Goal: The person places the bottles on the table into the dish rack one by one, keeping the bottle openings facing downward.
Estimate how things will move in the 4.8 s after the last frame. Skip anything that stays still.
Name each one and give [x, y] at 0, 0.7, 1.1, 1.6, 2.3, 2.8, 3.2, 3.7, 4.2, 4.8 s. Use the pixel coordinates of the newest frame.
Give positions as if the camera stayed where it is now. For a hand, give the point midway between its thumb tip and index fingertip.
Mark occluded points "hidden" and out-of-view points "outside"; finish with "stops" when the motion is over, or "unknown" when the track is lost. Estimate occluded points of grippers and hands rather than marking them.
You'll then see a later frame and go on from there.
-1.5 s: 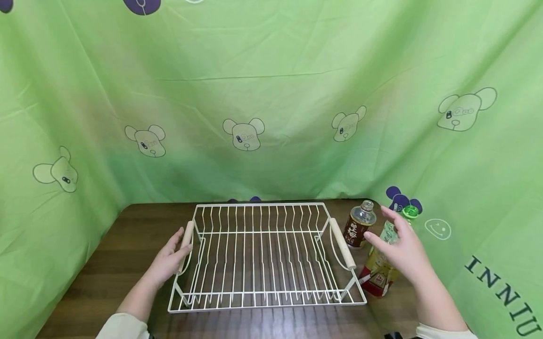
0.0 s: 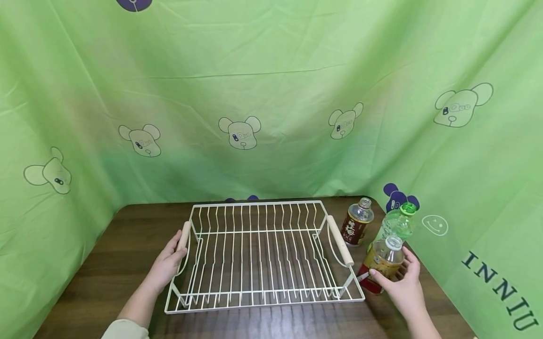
clear bottle with yellow and red label: [381, 266] [380, 261] [376, 248] [368, 229] [340, 211] [312, 211] [294, 215] [282, 219] [271, 225] [261, 232]
right hand: [404, 259] [402, 254] [397, 238] [386, 219] [353, 202] [324, 205] [306, 209] [293, 213] [281, 221] [271, 230]

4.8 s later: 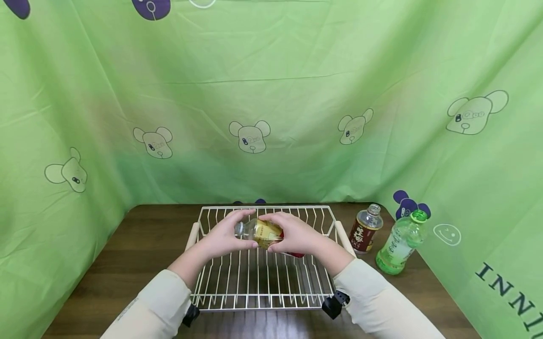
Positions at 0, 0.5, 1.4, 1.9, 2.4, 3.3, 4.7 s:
clear bottle with yellow and red label: [268, 234] [266, 235] [255, 227] [247, 220] [244, 213] [254, 218] [252, 212]
left hand: [271, 227] [269, 234] [254, 229] [242, 227] [240, 224] [257, 236] [226, 224]
right hand: [278, 233] [274, 235] [286, 216] [289, 215] [289, 216] [286, 205] [277, 195]

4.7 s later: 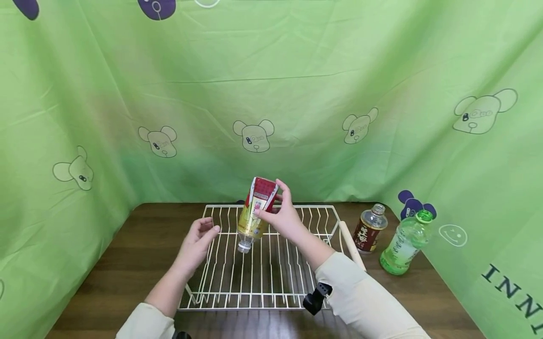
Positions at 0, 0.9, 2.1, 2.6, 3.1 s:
clear bottle with yellow and red label: [255, 211] [233, 218] [231, 227] stops
left hand: [229, 223] [212, 232] stops
right hand: [281, 194] [252, 200] [249, 208] [253, 205] [271, 198]

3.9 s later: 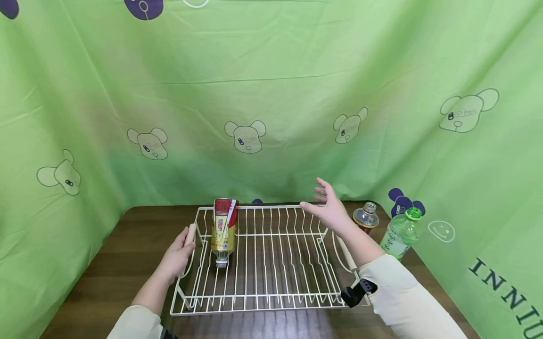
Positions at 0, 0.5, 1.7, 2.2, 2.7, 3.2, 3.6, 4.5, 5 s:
green plastic bottle: [399, 237] [399, 237] [399, 237] [399, 240] [398, 240] [398, 240] [396, 236] [389, 224] [372, 214]
right hand: [325, 190] [363, 192] [431, 219] [427, 231] [424, 234] [422, 233] [419, 229] [407, 214] [388, 203]

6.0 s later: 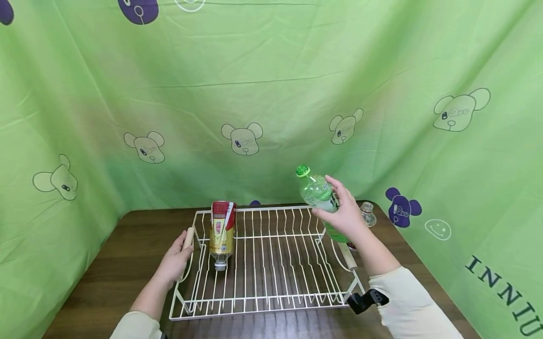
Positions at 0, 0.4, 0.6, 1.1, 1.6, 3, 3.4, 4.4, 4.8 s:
green plastic bottle: [323, 202] [304, 209] [298, 212] [288, 219] [282, 224] [273, 232] [270, 229] [255, 216] [249, 207]
right hand: [334, 192] [314, 201] [308, 205] [296, 213] [288, 218] [278, 230] [278, 226] [299, 202] [300, 201]

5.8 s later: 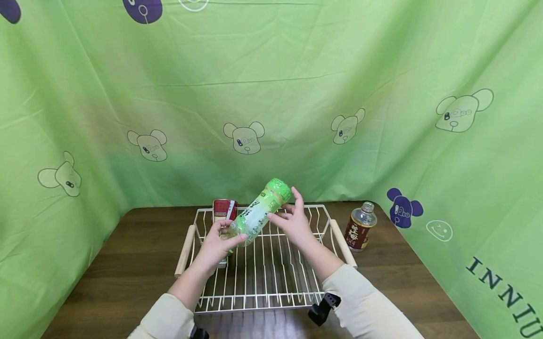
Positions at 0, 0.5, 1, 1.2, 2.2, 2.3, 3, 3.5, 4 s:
green plastic bottle: [258, 212] [262, 214] [263, 212] [263, 211] [265, 217] [265, 218] [265, 220] [261, 224] [260, 224]
left hand: [253, 230] [259, 234] [260, 234] [260, 233] [207, 222] [203, 224] [205, 236] stops
right hand: [295, 201] [294, 201] [294, 199] [294, 198] [290, 198] [289, 198] [286, 199] [280, 202] [279, 203]

